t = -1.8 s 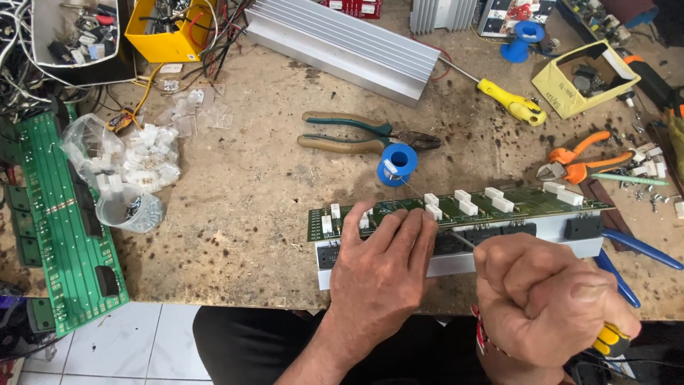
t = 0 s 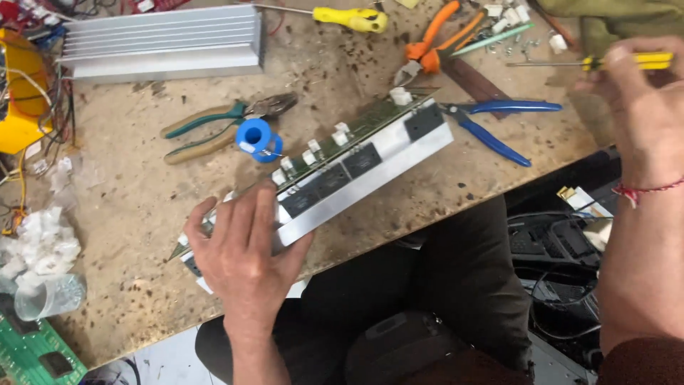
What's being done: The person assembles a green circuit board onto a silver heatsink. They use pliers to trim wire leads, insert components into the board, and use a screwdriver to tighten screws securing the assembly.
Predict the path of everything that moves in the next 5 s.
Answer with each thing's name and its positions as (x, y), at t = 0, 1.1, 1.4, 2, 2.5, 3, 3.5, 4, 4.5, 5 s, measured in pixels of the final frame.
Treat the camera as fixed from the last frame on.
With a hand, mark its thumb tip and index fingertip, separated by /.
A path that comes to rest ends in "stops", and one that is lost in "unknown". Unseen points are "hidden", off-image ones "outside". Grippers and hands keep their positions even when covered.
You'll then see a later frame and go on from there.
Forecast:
green circuit board on silver heatsink: (315, 187) (321, 178) (320, 173) (319, 174) (316, 181) (304, 203) (302, 208) (301, 210) (297, 208) (285, 210)
small yellow and black screwdriver: (598, 63) (545, 97) stops
left hand: (316, 219)/(271, 189) (322, 217)/(273, 180) (321, 216)/(272, 179) (323, 216)/(270, 179) (314, 223)/(263, 188) (290, 239)/(277, 215) (283, 235)/(281, 222) (282, 235)/(280, 224) (274, 240)/(275, 221) (270, 230)/(263, 214)
right hand: (621, 45)/(629, 43) (456, 206)/(450, 184) (453, 210)/(460, 204) (466, 197)/(467, 203) (440, 188)/(440, 186) (307, 213)/(290, 210) (306, 200)/(302, 203) (284, 217)/(262, 209) (292, 213)/(274, 186) (289, 205)/(283, 197)

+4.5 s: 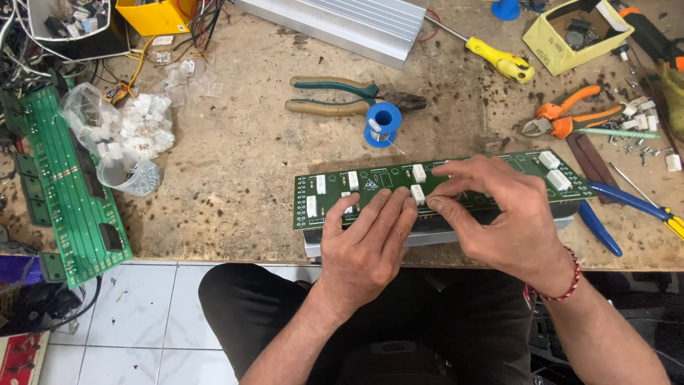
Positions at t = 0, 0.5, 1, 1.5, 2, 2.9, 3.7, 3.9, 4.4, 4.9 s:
green circuit board on silver heatsink: (442, 199) (431, 196) (425, 198) (435, 194) (447, 184) (450, 182) (444, 189) stops
left hand: (406, 218)/(411, 201) (403, 208)/(406, 191) (400, 203)/(404, 192) (398, 214)/(405, 178) (422, 171)/(421, 142) (418, 153)/(413, 134) (399, 213)/(402, 185) (397, 217)/(401, 190) (388, 216)/(401, 184) (390, 223)/(414, 188)
right hand: (429, 201)/(434, 171) (426, 193)/(433, 184) (420, 196)/(418, 192) (429, 165)/(431, 146) (429, 144)/(434, 117) (433, 148)/(428, 144) (432, 178)/(429, 182) (432, 188)/(428, 186) (423, 187)/(426, 192) (426, 175)/(425, 181)

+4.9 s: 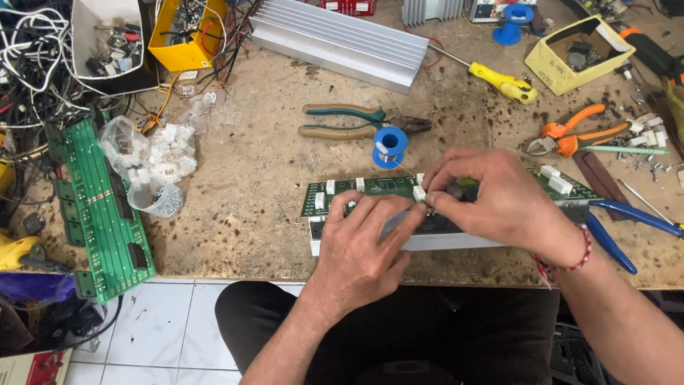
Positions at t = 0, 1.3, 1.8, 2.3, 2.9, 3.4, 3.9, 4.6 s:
green circuit board on silver heatsink: (447, 212) (453, 210) (460, 219) (471, 212) (473, 207) (476, 208) (478, 207) (470, 210)
blue-handled flush cutters: (617, 222) (617, 222) (598, 217) (564, 200) (486, 196) (480, 195) (474, 193) (481, 187)
left hand: (398, 241)/(420, 208) (410, 243)/(429, 196) (409, 249)/(428, 203) (414, 244)/(441, 206) (426, 239)/(452, 200) (426, 241)/(450, 201) (422, 237)/(449, 196) (416, 236)/(437, 187)
right hand: (432, 195)/(432, 201) (636, 163)/(634, 155) (596, 246)/(622, 233) (560, 218)/(568, 190) (507, 212)/(557, 217) (497, 216)/(548, 212) (490, 214)/(534, 202) (487, 211)/(531, 200)

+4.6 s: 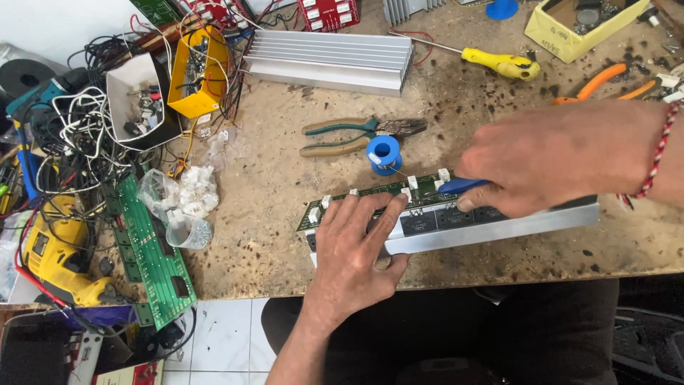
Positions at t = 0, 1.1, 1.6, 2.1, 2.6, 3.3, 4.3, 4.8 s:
green circuit board on silver heatsink: (444, 214) (435, 222) (438, 219) (442, 220) (442, 220) (442, 215) (444, 219) (439, 232)
blue-handled flush cutters: (462, 186) (454, 183) (455, 185) (457, 186) (465, 182) (628, 113) (636, 218) (636, 218)
left hand: (399, 245)/(402, 198) (397, 253)/(397, 204) (391, 255)/(405, 201) (392, 255)/(407, 201) (390, 253)/(406, 202) (406, 250)/(401, 189) (418, 252)/(405, 199) (411, 259)/(402, 205)
right hand: (466, 211)/(510, 194) (467, 192)/(506, 182) (474, 188)/(504, 177) (483, 177)/(502, 178) (476, 189)/(505, 180) (582, 135)/(617, 109) outside unknown

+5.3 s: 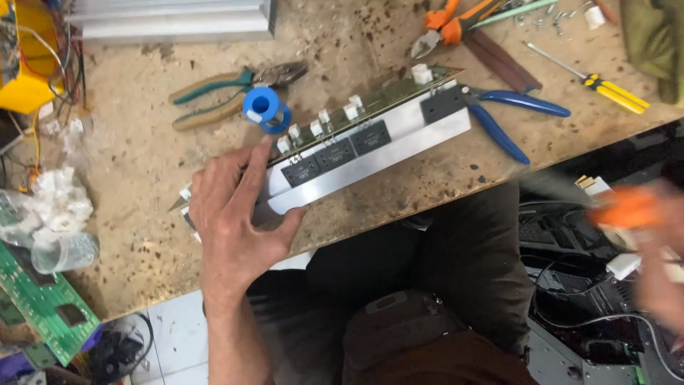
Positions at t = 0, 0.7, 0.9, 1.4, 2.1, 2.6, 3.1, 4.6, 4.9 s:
green circuit board on silver heatsink: (326, 156) (327, 154) (327, 153) (325, 152) (321, 154) (318, 156) (307, 163) (297, 168) (297, 166)
orange-handled soldering iron: (625, 206) (524, 216) (523, 218) (519, 219) (516, 224) (475, 236) (394, 188) (373, 177) (373, 177)
left hand: (300, 199)/(268, 141) (300, 197)/(265, 142) (301, 197)/(265, 140) (300, 197)/(265, 138) (298, 197)/(265, 138) (295, 201)/(259, 143) (293, 208)/(250, 149) (280, 207)/(249, 148) (282, 206)/(249, 147)
right hand: (596, 235)/(599, 203) (545, 235)/(555, 207) (543, 238)/(554, 208) (540, 234)/(548, 207) (543, 242)/(549, 209) (513, 244)/(504, 215) (458, 178)/(452, 151) (437, 168)/(430, 140) (436, 167)/(430, 141)

